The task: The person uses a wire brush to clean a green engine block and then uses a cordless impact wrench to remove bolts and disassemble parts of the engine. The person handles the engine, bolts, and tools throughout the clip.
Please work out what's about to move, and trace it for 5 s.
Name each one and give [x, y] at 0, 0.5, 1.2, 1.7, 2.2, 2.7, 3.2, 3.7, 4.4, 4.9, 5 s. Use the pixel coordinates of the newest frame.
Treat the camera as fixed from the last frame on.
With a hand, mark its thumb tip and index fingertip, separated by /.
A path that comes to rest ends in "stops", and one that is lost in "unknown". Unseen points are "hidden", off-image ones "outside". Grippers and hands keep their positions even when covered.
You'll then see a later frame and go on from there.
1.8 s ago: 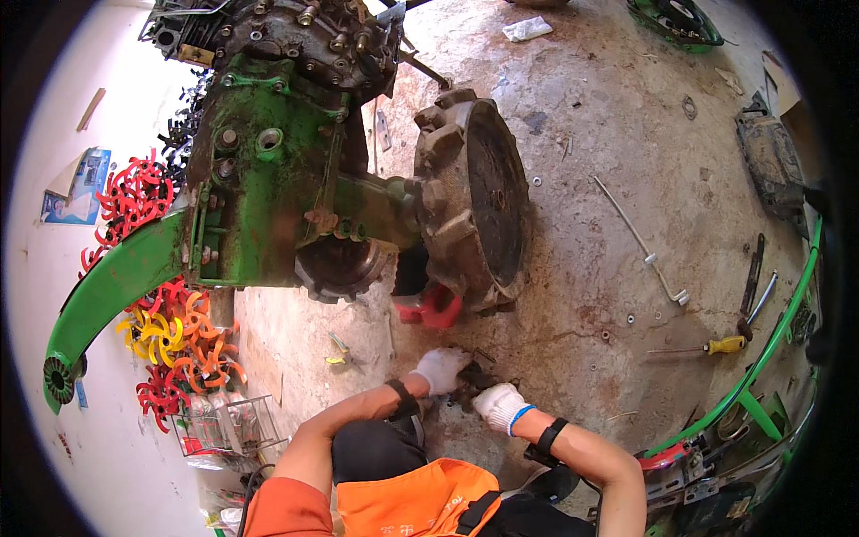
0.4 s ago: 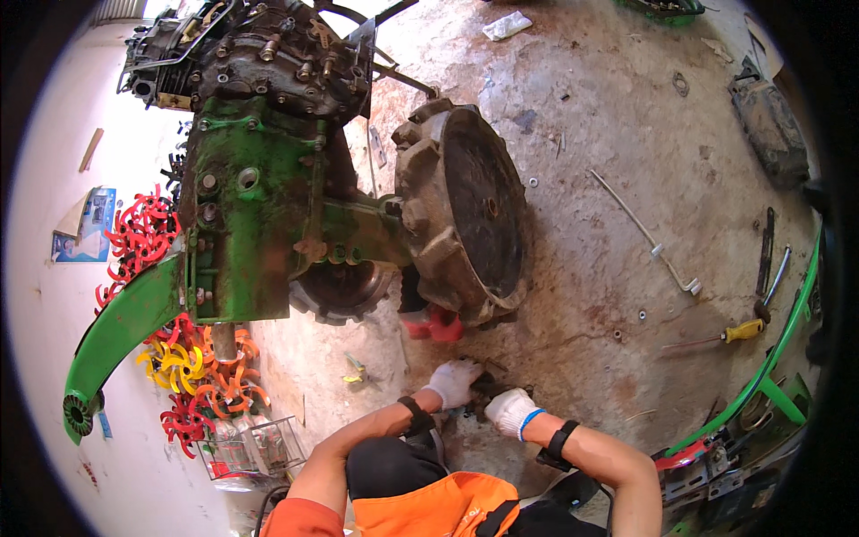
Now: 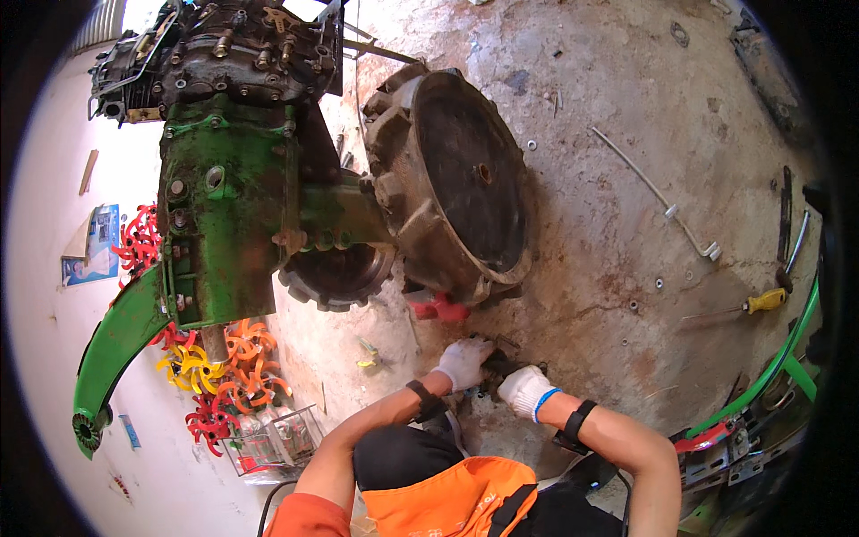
dark oily rag: [498, 364] [496, 364] [501, 354] [499, 350] [487, 359] hidden hidden hidden [489, 354] [472, 387] [472, 387]
left hand: [486, 371]/[490, 348] [486, 373]/[489, 349] [494, 366]/[497, 338] [495, 366]/[488, 343] [484, 374]/[483, 349] [479, 378]/[476, 360] [482, 377]/[475, 363] [482, 375]/[478, 359] [497, 367]/[494, 344] [477, 371]/[483, 353] [470, 371]/[475, 354]
right hand: [514, 401]/[514, 397] [516, 402]/[514, 397] [519, 404]/[518, 402] [514, 412]/[515, 408] [487, 410]/[487, 405] [493, 374]/[495, 372] [498, 367]/[499, 367] [499, 365]/[500, 364] [500, 373]/[500, 346] [554, 379]/[554, 354] [578, 378]/[577, 359]

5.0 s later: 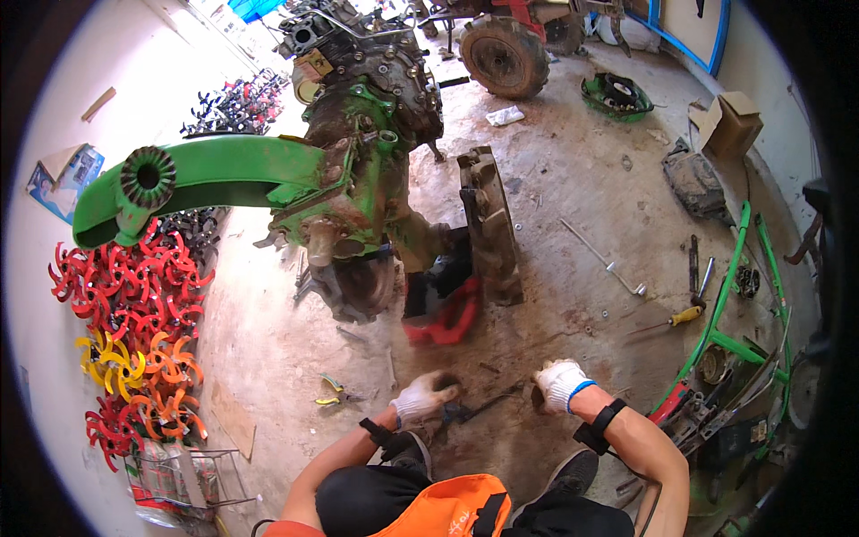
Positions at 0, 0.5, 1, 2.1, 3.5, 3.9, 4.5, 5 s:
left hand: [460, 388]/[458, 381] [412, 412]/[413, 406] [450, 398]/[454, 389] [374, 264]/[374, 245] [503, 392]/[513, 391] [511, 417]/[519, 414] stops
right hand: [548, 396]/[545, 383] [506, 335]/[501, 317] [463, 217]/[464, 187] [562, 218]/[564, 194] [573, 199]/[575, 181] [554, 212]/[556, 193] [494, 198]/[496, 183] [531, 205]/[540, 190]

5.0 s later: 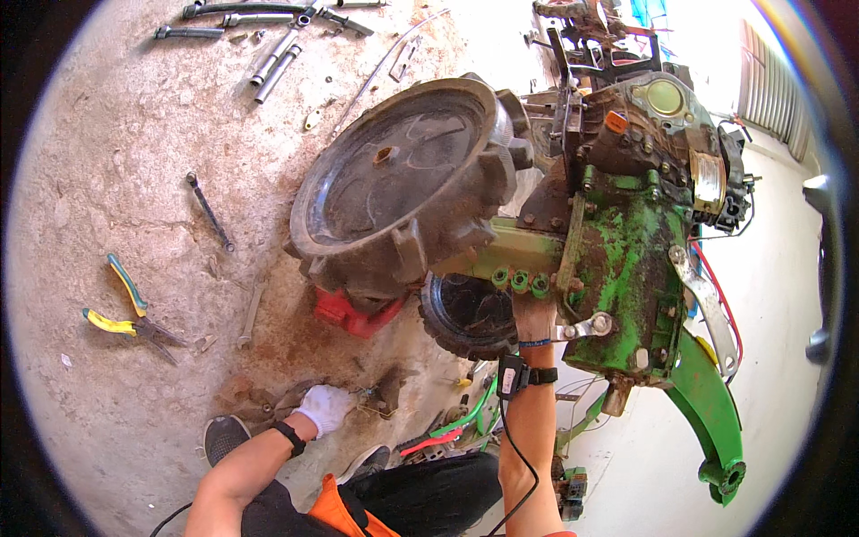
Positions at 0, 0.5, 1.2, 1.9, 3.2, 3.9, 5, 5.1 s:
muddy lugged tiller wheel: [470, 311] [470, 311] [470, 311] [470, 311] [490, 266] [494, 272] [499, 279] [498, 279]
left hand: [347, 409]/[345, 405] [344, 408]/[339, 395] [335, 394]/[332, 378] [357, 393]/[351, 372] [496, 331]/[486, 277] [488, 324]/[472, 269] [482, 337]/[464, 287] [475, 338]/[460, 289]
right hand: [510, 290]/[517, 281] [476, 329]/[468, 317] [449, 377]/[448, 367] [429, 375]/[429, 366] [434, 288]/[423, 280] [444, 296]/[431, 287] [450, 301]/[436, 295] [451, 302]/[437, 296]

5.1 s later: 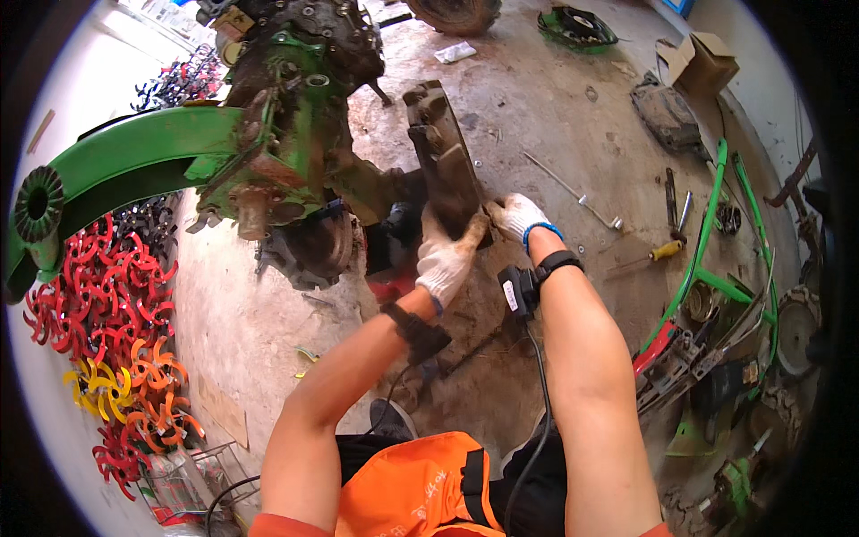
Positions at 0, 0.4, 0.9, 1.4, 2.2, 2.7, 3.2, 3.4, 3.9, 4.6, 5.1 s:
left hand: [480, 218]/[428, 203] [451, 297]/[441, 274] [379, 310]/[383, 300] [367, 290]/[356, 278] [362, 284]/[363, 271] [362, 284]/[361, 273] [361, 284]/[360, 274] [362, 284]/[357, 274] [365, 286]/[361, 275] [371, 288]/[366, 280] [372, 285]/[363, 278]

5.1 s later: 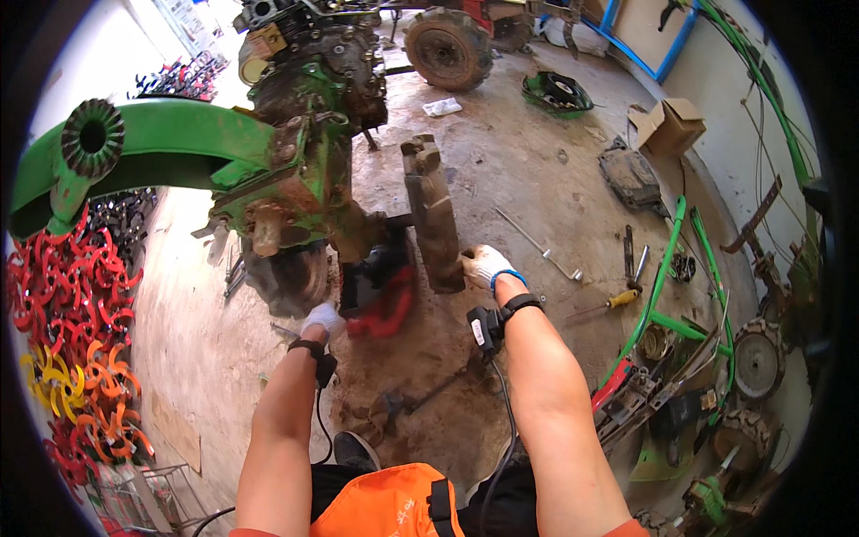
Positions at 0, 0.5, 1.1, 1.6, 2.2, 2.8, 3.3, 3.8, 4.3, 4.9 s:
dark oily rag: [395, 403] [395, 403] [395, 403] [395, 403] [395, 403] [390, 411] [402, 393] [388, 373] hidden hidden
left hand: [342, 321]/[333, 314] [344, 324]/[338, 322] [342, 324]/[336, 322] [340, 327]/[335, 326] [361, 361]/[356, 356] [393, 399]/[392, 391] [404, 392]/[399, 381] [388, 365]/[390, 358] [416, 376]/[418, 372] [424, 381]/[429, 370]
right hand: [455, 258]/[461, 262] [459, 257]/[465, 264] [462, 261]/[465, 265] [459, 259]/[465, 266] [463, 259]/[467, 261] [462, 261]/[467, 262] [465, 260]/[470, 265] [467, 259]/[475, 260] [474, 260]/[482, 264] [474, 263]/[484, 267]

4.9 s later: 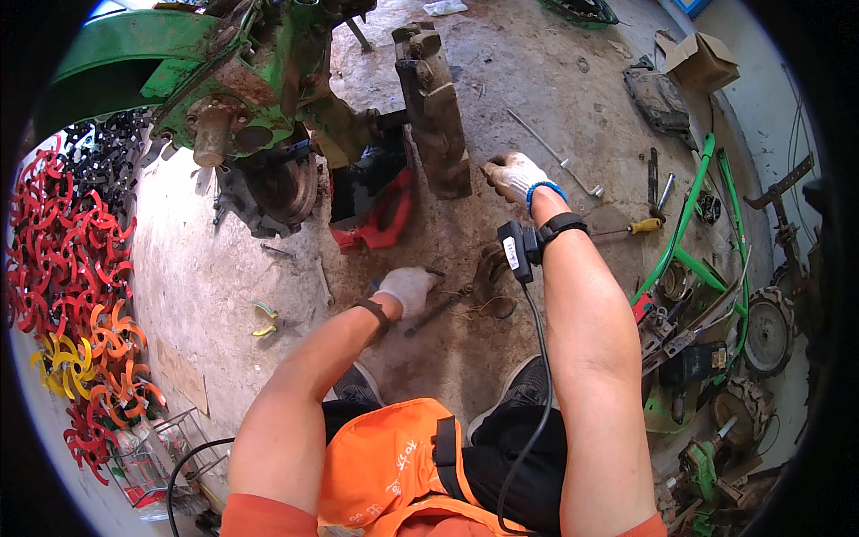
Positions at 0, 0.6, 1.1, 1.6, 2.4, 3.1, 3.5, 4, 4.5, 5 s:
thin bent wire: [491, 303] [486, 254] [481, 218] [476, 262] [468, 269] [468, 269] [468, 269] [468, 269] hidden hidden
left hand: [425, 299]/[431, 287] [463, 345]/[462, 333] [476, 253]/[486, 231] [436, 275]/[438, 267] [405, 278]/[411, 270] [418, 302]/[418, 293] [413, 318]/[416, 305] [410, 308]/[413, 302] [414, 304]/[415, 300] [419, 307]/[414, 299]
right hand: [482, 167]/[494, 172] [479, 166]/[487, 165] [518, 158]/[521, 161] [544, 164]/[552, 174] [534, 171]/[536, 167] [502, 154]/[523, 157] [503, 162]/[515, 163] [494, 167]/[506, 168] [491, 172]/[503, 170] [482, 178]/[488, 176]

